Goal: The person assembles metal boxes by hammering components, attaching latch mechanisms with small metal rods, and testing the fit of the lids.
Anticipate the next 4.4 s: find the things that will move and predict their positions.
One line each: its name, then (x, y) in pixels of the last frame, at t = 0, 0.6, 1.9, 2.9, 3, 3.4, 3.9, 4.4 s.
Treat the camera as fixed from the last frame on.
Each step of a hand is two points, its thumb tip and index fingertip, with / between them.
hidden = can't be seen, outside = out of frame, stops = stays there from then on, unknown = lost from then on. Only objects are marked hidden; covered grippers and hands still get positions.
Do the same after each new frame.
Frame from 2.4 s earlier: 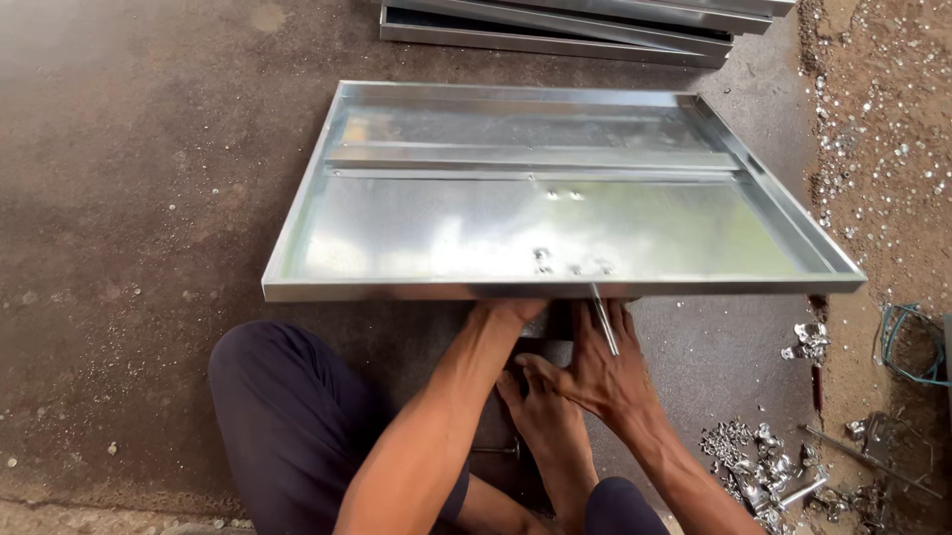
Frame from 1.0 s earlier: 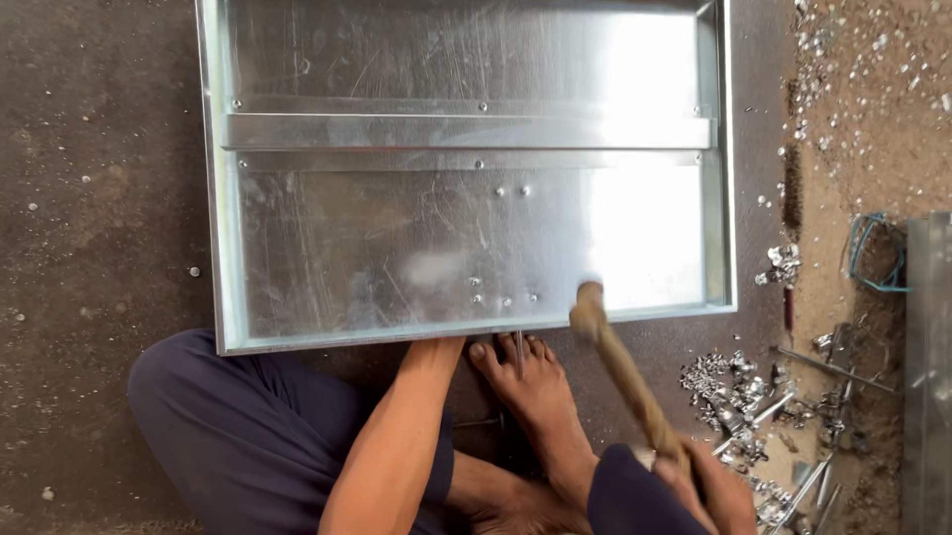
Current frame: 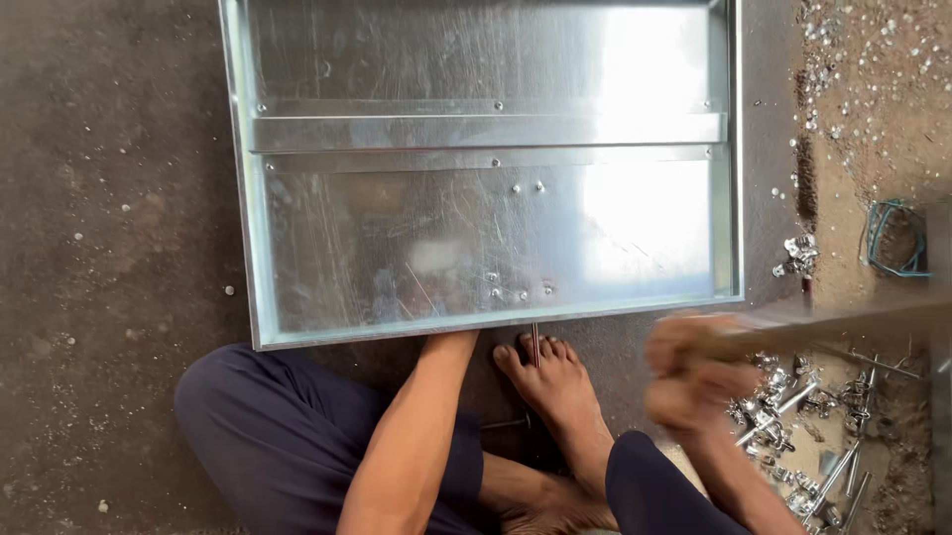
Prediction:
metal tray lid with latch: (491, 153) (492, 172) (552, 157) (551, 175) (543, 154) (566, 148) (844, 216) hidden
wooden-handled hammer: (833, 330) (664, 241) (622, 229) (673, 237) (905, 360) (662, 374) (633, 309) (633, 309)
left hand: (451, 241)/(470, 230) (460, 250)/(478, 240) (520, 308)/(587, 248) (520, 305)/(586, 247) (517, 304)/(587, 249) (529, 275)/(580, 238) (896, 249)/(892, 276) unknown
right hand: (674, 335)/(647, 341) (659, 344)/(669, 368) (654, 317)/(640, 341) (649, 330)/(640, 350) (668, 343)/(654, 353) (677, 441)/(684, 446) outside outside

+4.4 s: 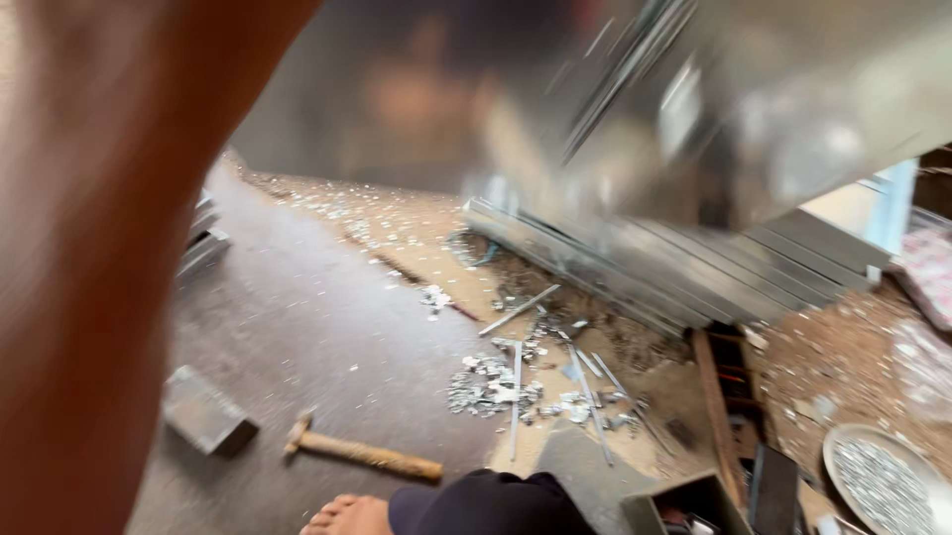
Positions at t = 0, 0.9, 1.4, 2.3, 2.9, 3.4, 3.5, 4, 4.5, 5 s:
metal tray lid with latch: (625, 104) (701, 92) hidden hidden hidden hidden hidden hidden hidden hidden
wooden-handled hammer: (357, 450) (357, 450) (357, 450) (357, 450) (357, 450) (357, 450) (357, 450) (357, 450) (357, 450) (443, 425)
steel anvil block: (205, 412) (205, 412) (195, 362) (282, 473) (265, 465) (243, 471) (232, 472) (217, 529) (217, 505) hidden
plain sheet metal lid: (57, 229) (57, 229) (57, 229) (57, 229) (80, 239) (96, 144) (53, 228) (229, 324) (160, 407) (224, 425)
left hand: (407, 68)/(410, 41) (300, 381)/(301, 356) (243, 358)/(168, 356) (294, 524)/(282, 450) (284, 506)/(251, 469) (262, 511)/(208, 480) (242, 517)/(193, 504) outside outside/(97, 531) outside
right hand: (528, 259)/(511, 187) (683, 141)/(693, 140) (486, 233)/(480, 220) (26, 284)/(20, 261) (74, 322)/(37, 302) (344, 511)/(325, 503) (344, 498)/(328, 489) (291, 363)/(300, 354) (264, 517)/(239, 451) (363, 402)/(379, 394)

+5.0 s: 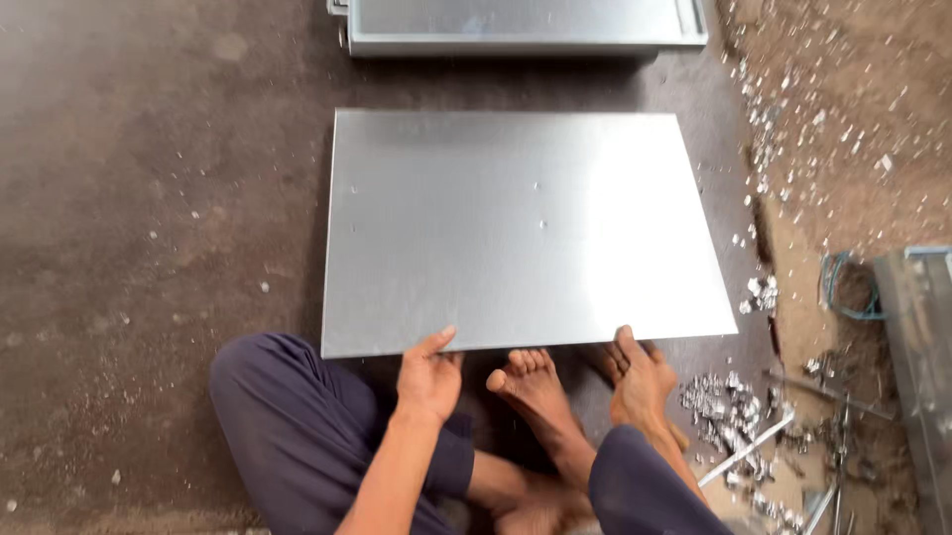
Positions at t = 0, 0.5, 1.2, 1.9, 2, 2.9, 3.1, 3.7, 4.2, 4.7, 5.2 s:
wooden-handled hammer: (669, 428) (622, 381) (671, 428) hidden hidden (696, 452) (693, 456) (634, 452) stops
plain sheet metal lid: (521, 226) (504, 217) (497, 234) stops
latch bolt rod with hasp: hidden (861, 408) (861, 408) (861, 408) (861, 408) (861, 408) (861, 408) (779, 396) (655, 335) (594, 266) (618, 282)
small metal guide bracket: hidden hidden hidden hidden hidden hidden hidden hidden (514, 280) (500, 266) (531, 271)
small metal guide bracket: hidden hidden hidden hidden hidden hidden hidden (572, 284) (557, 305) stops
left hand: (447, 337)/(440, 322) (453, 317)/(447, 302) (701, 402)/(682, 415) (664, 391)/(678, 378) (664, 383)/(670, 373) (678, 390)/(676, 371) (689, 389)/(684, 379) (597, 296)/(585, 270) (505, 282)/(503, 274) (495, 278)/(493, 279) (531, 280)/(523, 283)
right hand: (626, 331)/(630, 332) (648, 345)/(647, 351) (795, 435)/(807, 428) (672, 403)/(697, 382) (665, 400)/(691, 379) (697, 496)/(690, 494) (704, 505)/(703, 503) (798, 389)/(808, 399) (687, 322)/(677, 318) (598, 309)/(592, 302) (621, 325)/(614, 320)

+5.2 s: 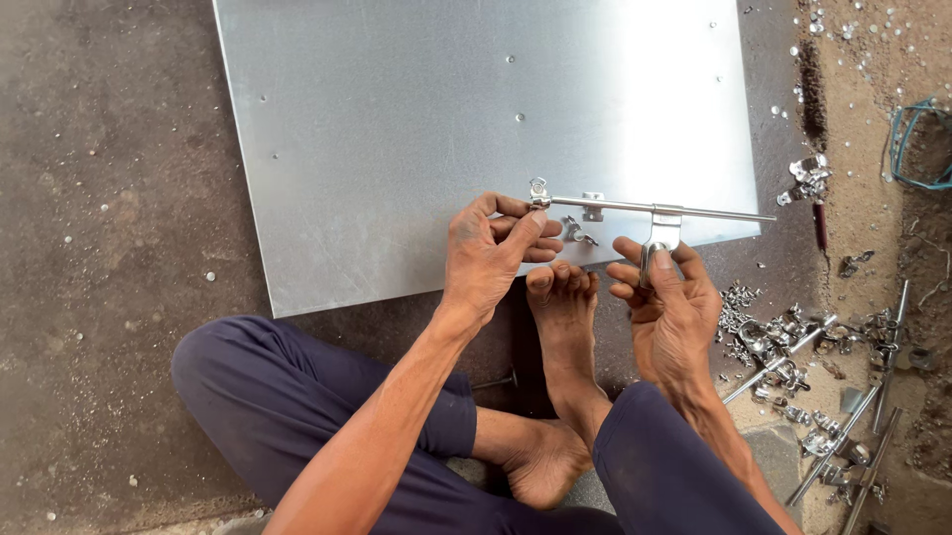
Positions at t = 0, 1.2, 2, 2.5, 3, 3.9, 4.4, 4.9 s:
latch bolt rod with hasp: (662, 210) (578, 316) (628, 182) (514, 219) (507, 231) (507, 241) stops
small metal guide bracket: (538, 193) (575, 347) (665, 162) (506, 243) (511, 253) (510, 265) stops
small metal guide bracket: (577, 232) (572, 193) (589, 194) (523, 181) (507, 192) (502, 161) stops
small metal latch staple: (592, 207) (592, 207) (615, 246) (553, 248) (554, 235) (552, 242) stops
dark red marker pen: (820, 226) (820, 226) (820, 226) (820, 226) (820, 226) (820, 226) (820, 226) (857, 236)
left hand: (538, 212)/(529, 212) (556, 185)/(563, 180) (603, 257)/(602, 245) (469, 283)/(470, 254) (494, 266)/(492, 249) (415, 165)/(400, 139) (527, 429)/(529, 403) (479, 260)/(462, 215)
right hand: (663, 255)/(653, 243) (619, 315)/(599, 318) (655, 230)/(637, 218) (552, 240)/(540, 224) (552, 259)/(527, 221) (728, 297)/(733, 293) (749, 321)/(767, 297) (865, 242)/(904, 224)

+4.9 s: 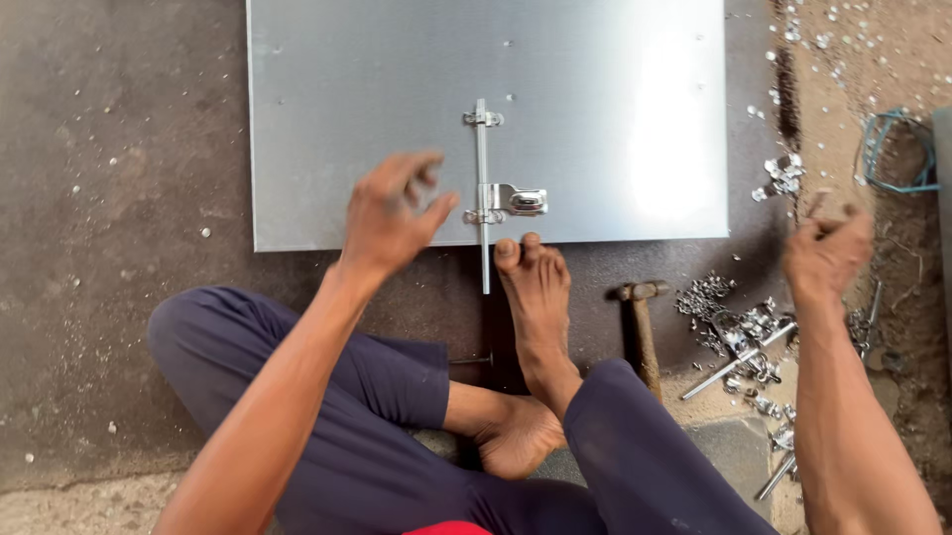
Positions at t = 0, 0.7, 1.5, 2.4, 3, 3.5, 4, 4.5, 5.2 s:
latch bolt rod with hasp: (483, 196) (480, 197) (474, 191) (462, 188) (456, 189) (447, 185) (436, 185) (446, 179) (447, 179)
small metal guide bracket: (483, 217) (480, 217) (474, 217) (471, 212) (469, 214) (462, 212) (455, 219) hidden hidden
dark red marker pen: (818, 226) (515, 220) (481, 217) (507, 114) (480, 118) (569, 187) (469, 210) (534, 211) (536, 196)
left hand: (452, 203)/(438, 159) (483, 208)/(475, 99) (484, 202)/(472, 100) (480, 197)/(470, 101) (478, 194)/(470, 103) (479, 205)/(462, 97) (438, 159)/(446, 163) (501, 213)/(501, 188) (503, 216)/(502, 194)
right hand: (817, 222)/(852, 205) (496, 216)/(494, 201) (457, 218)/(454, 203) (486, 114)/(487, 107) (464, 121)/(460, 109) (558, 189)/(552, 185) (475, 207)/(473, 201) (525, 211)/(525, 197) (523, 196)/(524, 184)

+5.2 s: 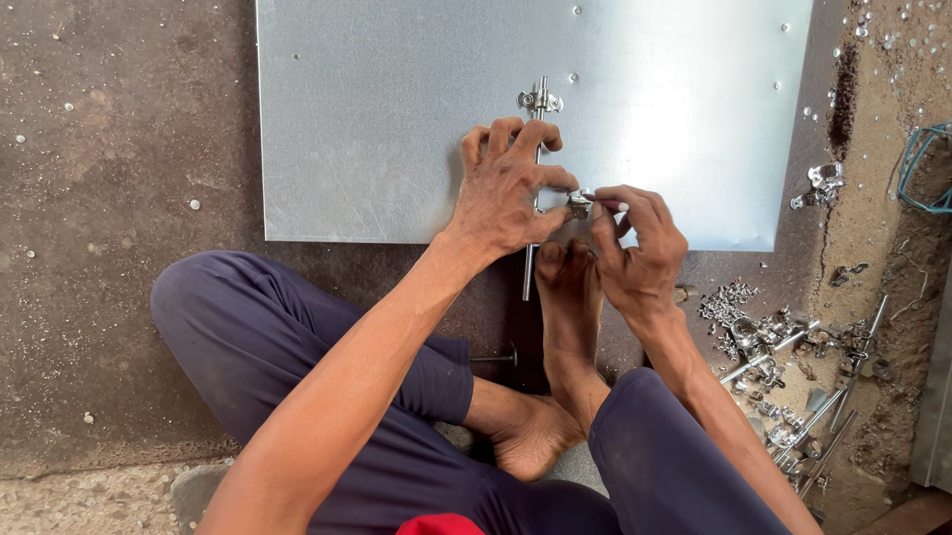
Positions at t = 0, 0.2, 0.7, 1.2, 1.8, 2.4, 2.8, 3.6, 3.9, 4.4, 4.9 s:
wooden-handled hammer: (668, 323) (668, 323) (668, 323) (668, 323) (668, 323) (668, 323) (677, 369) (651, 302) (736, 344) (718, 295) (734, 353)
plain sheet metal lid: (535, 89) (535, 89) (535, 89) (535, 89) (565, 94) (565, 113) (557, 131) stops
latch bolt rod with hasp: (535, 190) (531, 190) (541, 207) (435, 337) (452, 440) stops
small metal guide bracket: (540, 101) (538, 100) (580, 148) (512, 279) hidden hidden hidden hidden hidden hidden hidden
small metal latch staple: (580, 204) (579, 198) (671, 289) (671, 289) (671, 289) (671, 289) (671, 289) (671, 289) (671, 289) (671, 289) hidden
dark red marker pen: (607, 202) (605, 198) (622, 238) (618, 274) hidden hidden hidden hidden hidden hidden hidden
flat-headed metal punch: (495, 358) (495, 358) (495, 358) (495, 358) (495, 358) (495, 358) (490, 333) (542, 221) (546, 223) (557, 221) (569, 211)
left hand: (568, 222)/(569, 197) (561, 217)/(567, 197) (536, 200)/(566, 148) (497, 302)/(497, 259) (425, 219)/(437, 224) (422, 255)/(438, 253) (497, 348)/(493, 339) (539, 234)/(542, 217) (538, 233)/(541, 224) (561, 234)/(554, 222) (569, 226)/(567, 214)
right hand: (601, 205)/(604, 193) (592, 203)/(595, 190) (614, 235)/(629, 215) (678, 260)/(698, 247) (750, 235)/(740, 250) (727, 263)/(718, 266) (527, 298)/(513, 272) (686, 398)/(694, 351) (695, 400)/(699, 370) (731, 416)/(744, 372) (738, 424)/(753, 401)

